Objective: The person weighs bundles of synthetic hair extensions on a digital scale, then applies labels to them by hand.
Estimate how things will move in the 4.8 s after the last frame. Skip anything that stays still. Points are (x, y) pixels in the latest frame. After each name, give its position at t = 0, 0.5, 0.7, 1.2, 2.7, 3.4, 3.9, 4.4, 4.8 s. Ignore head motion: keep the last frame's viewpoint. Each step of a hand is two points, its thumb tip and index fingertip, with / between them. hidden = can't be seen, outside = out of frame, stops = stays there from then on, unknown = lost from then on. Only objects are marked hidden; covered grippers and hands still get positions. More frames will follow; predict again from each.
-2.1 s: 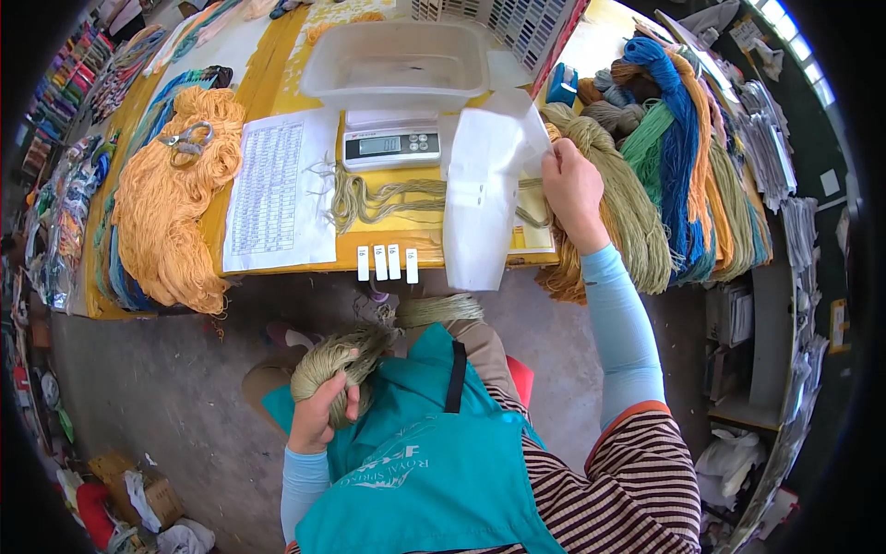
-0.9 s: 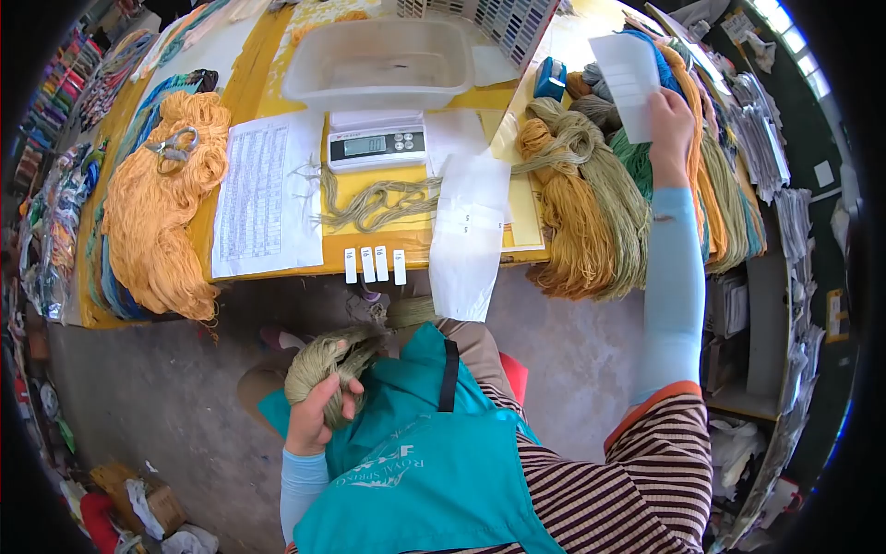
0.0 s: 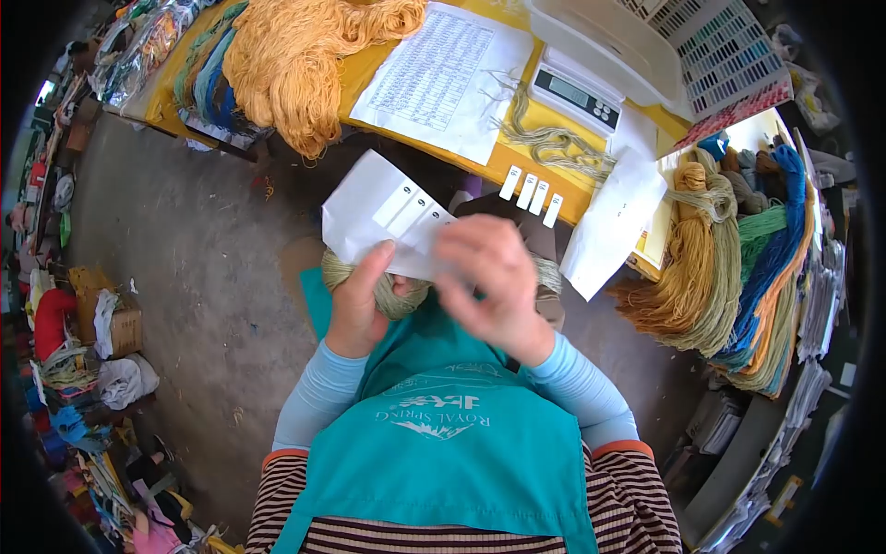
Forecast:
white sticker backing sheet: (385, 215) (401, 240) (403, 242) (406, 227) (398, 228) (404, 237) (399, 233) (400, 234) (403, 225)
large olive hair bundle: (371, 284) (342, 264) (343, 261) (359, 252) (355, 253) (351, 252) (348, 248) (348, 248) (361, 244)
small white numbered label: (393, 202) (419, 226) (422, 226) (424, 214) (338, 299) (328, 303) (332, 307) (332, 305) (344, 286)
small white numbered label: (407, 215) (423, 244) (424, 242) hidden (416, 224) (344, 281) (348, 283) (347, 283) (361, 263)
small white numbered label: (425, 226) (429, 259) (430, 257) hidden (422, 240) (423, 247) (421, 241) (426, 240) (398, 277)
small white numbered label: hidden (436, 273) (437, 270) hidden (427, 255) (429, 260) (426, 256) (425, 256) (436, 256)
left hand: (390, 249)/(396, 230) (396, 263)/(400, 236) (397, 257)/(401, 231) (406, 239)/(413, 233) (393, 237)/(399, 224) (395, 244)/(399, 224) (392, 244)/(393, 223) (392, 242)/(396, 217) (397, 237)/(408, 228)
right hand: (441, 276)/(441, 248) (438, 233)/(430, 202) (440, 234)/(431, 210) (448, 223)/(446, 216) (440, 241)/(433, 227) (438, 233)/(438, 204) (441, 248)/(437, 222) (444, 247)/(439, 234) (428, 274)/(418, 264)

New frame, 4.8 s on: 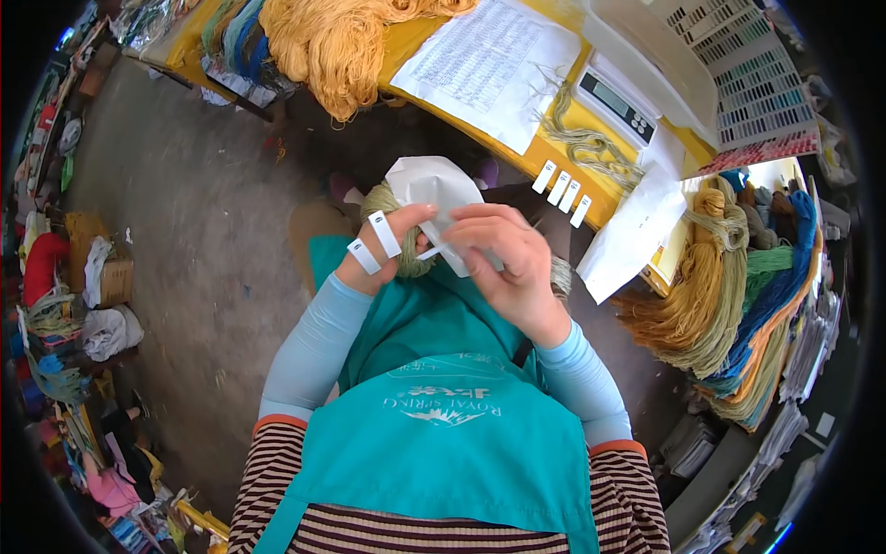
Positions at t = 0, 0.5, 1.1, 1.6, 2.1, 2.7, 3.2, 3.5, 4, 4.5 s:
white sticker backing sheet: (435, 201) (455, 209) (429, 206) (420, 186) (427, 194) (457, 154) hidden hidden hidden hidden
large olive hair bundle: (388, 215) (382, 215) (375, 216) (380, 219) (364, 199) (347, 220) (371, 208) (373, 212) (373, 219) (377, 233)
thin olive hair bundle: hidden hidden hidden hidden hidden hidden (419, 200) (461, 187) (442, 185) (434, 170)
small white numbered label: (364, 256) (358, 261) (350, 267) (353, 245) (327, 255) (296, 268) (310, 271) (312, 263) (311, 271) (319, 278)
small white numbered label: (385, 234) (377, 238) (367, 244) (370, 220) (362, 212) (304, 242) (321, 251) (311, 243) (318, 249) (330, 260)
small white numbered label: (431, 253) (383, 266) (334, 280) (338, 263) (317, 271) (292, 282) (304, 282) (310, 272) (307, 283) (311, 285)
small white numbered label: (466, 238) (478, 241) (455, 224) (424, 251) (354, 286) (289, 319) (300, 318) (306, 307) (300, 320) (303, 322)
left hand: (428, 212)/(439, 205) (435, 243)/(443, 229) (419, 210)/(425, 191) (409, 193)/(418, 184) (406, 222)/(415, 199) (339, 183)/(369, 170) (372, 197)/(407, 168) (354, 207)/(399, 157) (376, 208)/(412, 198) (390, 236)/(418, 240)
right hand: (461, 255)/(456, 242) (364, 276)/(327, 256) (475, 233)/(473, 212) (450, 258)/(443, 245) (339, 296)/(309, 278) (464, 180)/(464, 176) (418, 219)/(414, 204) (462, 190)/(460, 190) (411, 213)/(410, 178) (426, 187)/(416, 171)

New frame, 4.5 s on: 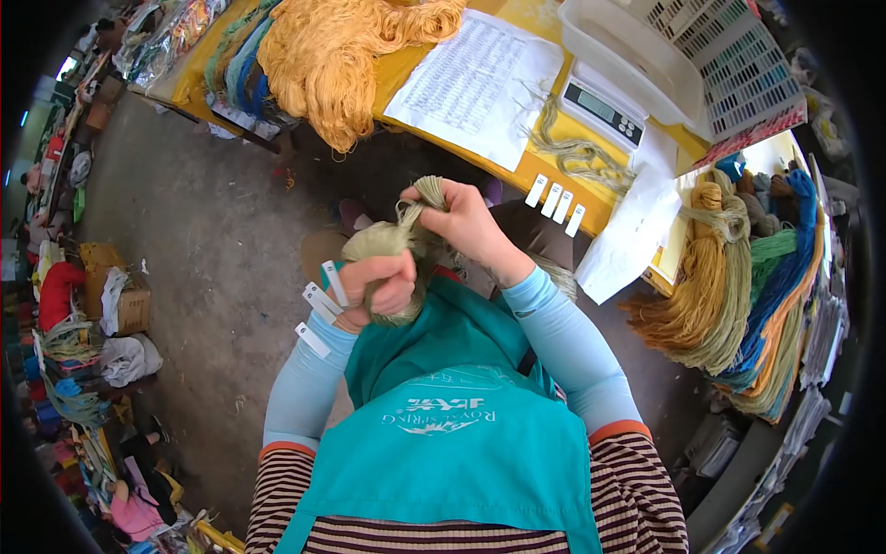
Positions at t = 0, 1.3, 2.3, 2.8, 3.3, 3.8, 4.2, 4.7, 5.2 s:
large olive hair bundle: (377, 256) (375, 229) (364, 228) (374, 235) (382, 237) (387, 240) (396, 257) (377, 250) (381, 262)
thin olive hair bundle: (426, 194) hidden (432, 253) (443, 252) (434, 256) (463, 253) (469, 300) (525, 326) (529, 340)
small white numbered label: (325, 299) (347, 282) (362, 308) (343, 300) (345, 303) (357, 315) (352, 324) hidden hidden
small white numbered label: (335, 283) (384, 288) (422, 216) (434, 245) (431, 246) (444, 250) (441, 284) (523, 324) (553, 350)
small white numbered label: (318, 306) (329, 293) (342, 318) (322, 310) (325, 312) (335, 325) (334, 326) (307, 303) (313, 314)
small white numbered label: (313, 339) (318, 329) (328, 350) (311, 344) (315, 346) (322, 355) (327, 354) (307, 334) (312, 345)
left hand: (389, 258)/(415, 260) (417, 258)/(433, 245) (413, 221)/(412, 216) (426, 236)/(427, 234) (426, 247)/(437, 251) (434, 238)/(438, 250) (434, 276)/(446, 275) (392, 284)/(417, 262) (391, 291)/(407, 271)
right hand: (422, 210)/(412, 196) (404, 273)/(405, 268) (428, 216)/(425, 189) (446, 233)/(428, 199) (438, 247)/(439, 240) (448, 255)/(455, 224) (475, 321)/(475, 305) (672, 393)/(666, 395) (622, 379)/(623, 379)

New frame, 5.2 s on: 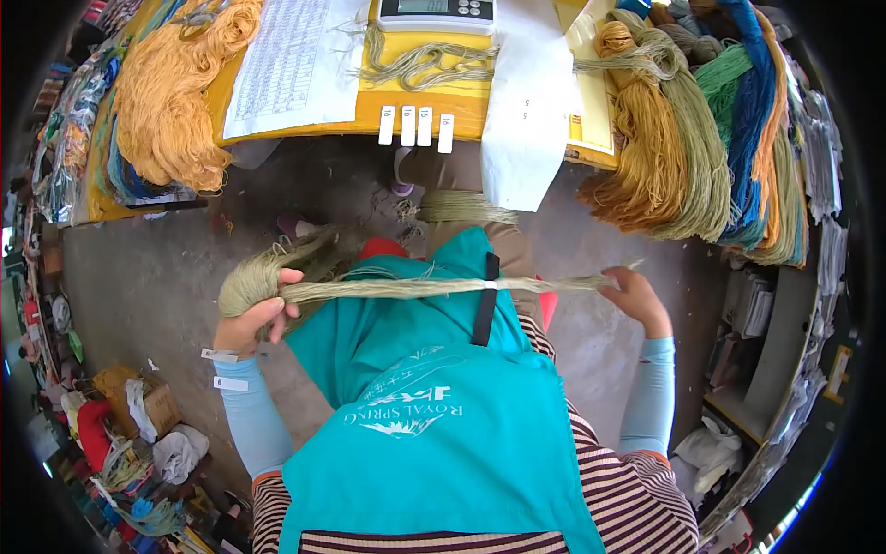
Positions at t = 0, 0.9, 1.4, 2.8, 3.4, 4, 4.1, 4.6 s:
large olive hair bundle: (257, 280) (259, 284) (260, 274) (287, 257) (279, 263) (277, 261) (277, 260) (284, 254)
thin olive hair bundle: (457, 287) (405, 291) (408, 284) (453, 299) (472, 251) (482, 249) stops
small olive hair bundle: (467, 209) (454, 223) (513, 227) (463, 227) (423, 233) (474, 246) stops
small white numbered label: hidden hidden hidden (255, 330) (237, 319) (212, 324) (214, 325) (220, 315)
small white numbered label: (491, 285) (489, 284) (482, 279) hidden hidden (505, 255) stops
small white numbered label: (219, 356) (226, 359) (228, 352) (245, 334) (232, 331) (213, 338) (216, 339) (222, 328)
small white numbered label: (230, 384) (236, 385) (239, 380) (252, 365) (243, 364) (229, 371) (231, 370) (235, 362)
left hand: (276, 303)/(290, 274) (282, 306)/(298, 281) (278, 282)/(290, 258) (321, 280)/(347, 228) (272, 248)/(282, 221) (229, 248)/(247, 225) (231, 248)/(248, 227) (243, 240)/(261, 222)
right hand: (606, 281)/(607, 280) (456, 231)/(450, 232) (546, 239)/(537, 241) (591, 272)/(583, 258) (537, 277)/(536, 262) (684, 54)/(689, 54) (673, 52)/(675, 44) (658, 36)/(656, 37)

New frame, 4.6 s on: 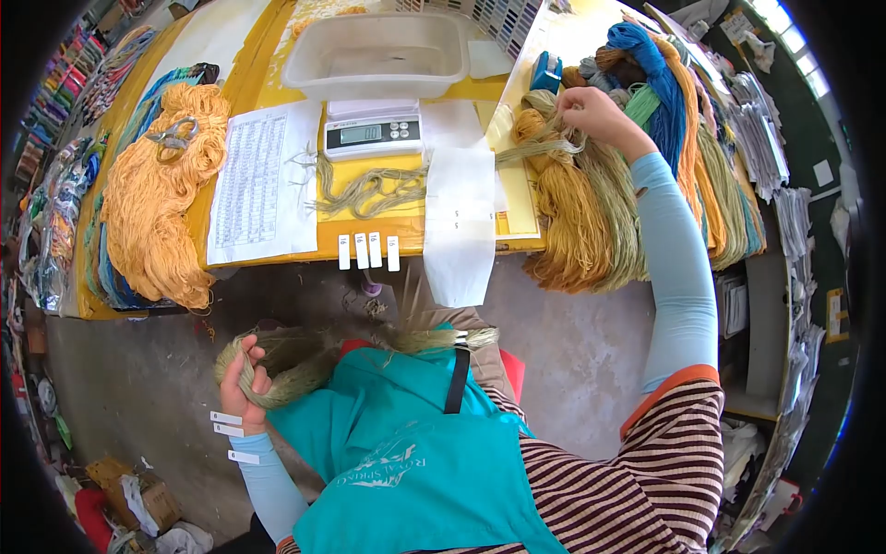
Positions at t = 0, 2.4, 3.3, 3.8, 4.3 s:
large olive hair bundle: (274, 366) (243, 362) (226, 357) (219, 377) (218, 365)
loose olive hair strands: (374, 190) (350, 51) (365, 67) stops
small white numbered label: (226, 418) (206, 410) (194, 416) (198, 424) (214, 433)
small white numbered label: (228, 429) (211, 423) (196, 431) (201, 434) (211, 441)
small white numbered label: (244, 457) (226, 452) (208, 460) (211, 464) (221, 467)
left hand: (238, 354)/(250, 338) (210, 347)/(218, 327) (196, 332)/(221, 306) (205, 353)/(228, 335) (211, 357)/(212, 315)
right hand: (564, 114)/(563, 114) outside (240, 309)/(232, 310) (257, 310)/(251, 280) (241, 349)/(239, 346)

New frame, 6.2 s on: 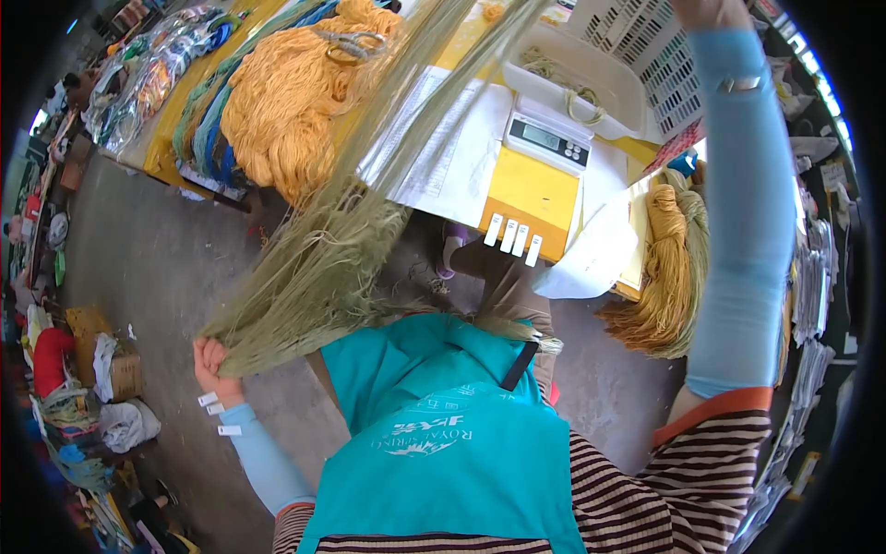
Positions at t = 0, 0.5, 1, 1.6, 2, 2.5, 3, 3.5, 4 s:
large olive hair bundle: hidden hidden (297, 320) (300, 316) (307, 311) (308, 306) (314, 300) stops
loose olive hair strands: (561, 83) (561, 83) (561, 83) (577, 87) (579, 85) (579, 85) (588, 86) (604, 81) (585, 79)
long olive hair lock: hidden hidden (604, 60) (573, 72) (573, 72) (573, 72) (573, 72) (583, 73) (569, 70)
small white numbered label: hidden hidden (209, 393) (207, 383) (206, 377) (210, 372) (214, 364) stops
small white numbered label: hidden hidden (215, 403) (212, 394) (213, 389) (216, 386) (220, 379) stops
small white numbered label: hidden hidden (228, 423) (226, 418) (229, 416) (231, 416) (234, 409) stops

